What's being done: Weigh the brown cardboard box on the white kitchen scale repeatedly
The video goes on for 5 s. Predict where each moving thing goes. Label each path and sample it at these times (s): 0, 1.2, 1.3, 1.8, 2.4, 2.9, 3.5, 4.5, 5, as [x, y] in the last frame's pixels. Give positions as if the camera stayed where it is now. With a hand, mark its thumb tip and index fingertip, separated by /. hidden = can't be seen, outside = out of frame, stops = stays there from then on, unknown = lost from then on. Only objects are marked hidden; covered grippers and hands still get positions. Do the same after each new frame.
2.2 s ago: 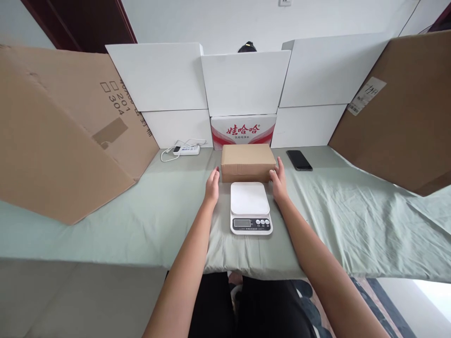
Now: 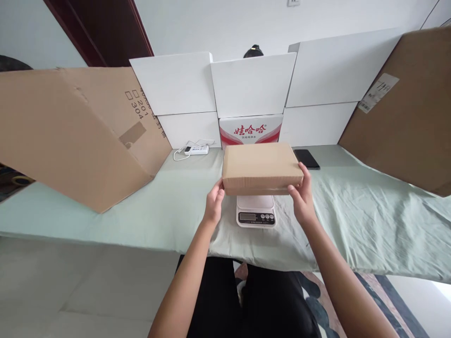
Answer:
small brown cardboard box: [261, 169] [255, 161] stops
left hand: [222, 186]/[227, 174] [230, 165]/[231, 164] stops
right hand: [287, 184]/[296, 163] [272, 168]/[279, 156] stops

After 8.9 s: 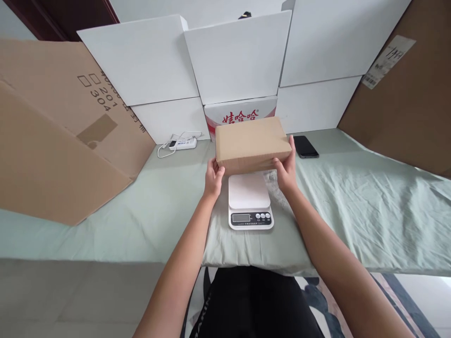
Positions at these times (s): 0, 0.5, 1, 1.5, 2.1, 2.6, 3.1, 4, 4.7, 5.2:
small brown cardboard box: [252, 146] [254, 177] [254, 176] [254, 177] [249, 172] [245, 149] [245, 155] [246, 155] [247, 155] [253, 167]
left hand: [223, 167]/[222, 158] [218, 196]/[217, 185] [217, 195]/[216, 183] [215, 195]/[214, 179] [206, 184]/[216, 182] [218, 159]/[219, 155] [205, 163]/[204, 159] unknown
right hand: [273, 160]/[287, 138] [280, 193]/[293, 167] [280, 191]/[292, 166] [290, 191]/[300, 164] [285, 186]/[287, 161] [265, 159]/[271, 144] [275, 158]/[282, 145] [267, 160]/[273, 146] [268, 160]/[276, 145] [278, 185]/[294, 158]

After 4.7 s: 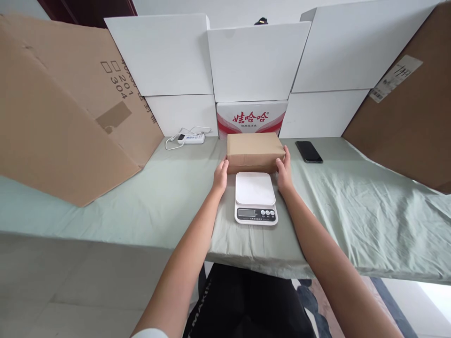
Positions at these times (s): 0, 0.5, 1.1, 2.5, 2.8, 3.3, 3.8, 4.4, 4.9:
small brown cardboard box: [255, 153] [262, 164] [263, 172] [255, 148] [254, 153] [255, 153] [254, 154] [257, 147] [262, 168]
left hand: [227, 158]/[229, 155] [225, 183]/[226, 167] [216, 188]/[218, 173] [224, 155]/[228, 152] [224, 156]/[229, 156] [221, 157]/[222, 154] [225, 159]/[226, 155] [225, 164]/[226, 152] [224, 186]/[227, 170]
right hand: [276, 159]/[284, 146] [286, 182]/[303, 159] [295, 190]/[308, 169] [279, 156]/[282, 143] [277, 160]/[279, 148] [278, 160]/[283, 148] [276, 160]/[283, 147] [278, 164]/[289, 144] [286, 185]/[298, 163]

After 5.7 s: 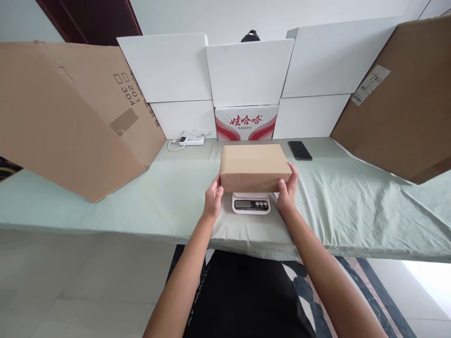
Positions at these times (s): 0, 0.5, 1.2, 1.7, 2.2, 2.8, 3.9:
small brown cardboard box: [255, 168] [254, 168] [251, 144] [249, 150] [250, 151] [250, 152] [254, 170]
left hand: [222, 184]/[225, 172] [220, 184]/[220, 169] [218, 155]/[222, 151] [223, 153]/[227, 155] [224, 154]/[227, 156] [225, 157]/[226, 153] [222, 183]/[223, 174]
right hand: [279, 179]/[286, 163] [283, 180]/[288, 164] [274, 157]/[280, 142] [267, 154]/[273, 144] [266, 156]/[274, 144] [269, 155]/[278, 145] [274, 185]/[285, 166]

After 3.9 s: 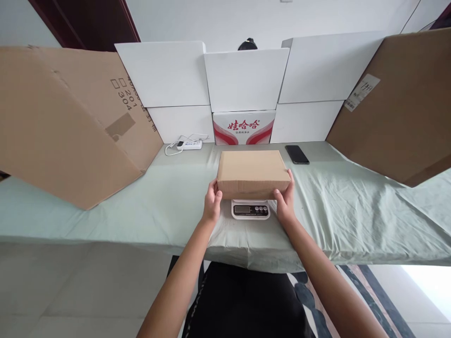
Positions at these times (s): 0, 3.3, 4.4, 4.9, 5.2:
small brown cardboard box: [253, 175] [248, 156] stops
right hand: [274, 189]/[283, 170] [265, 161]/[266, 153] stops

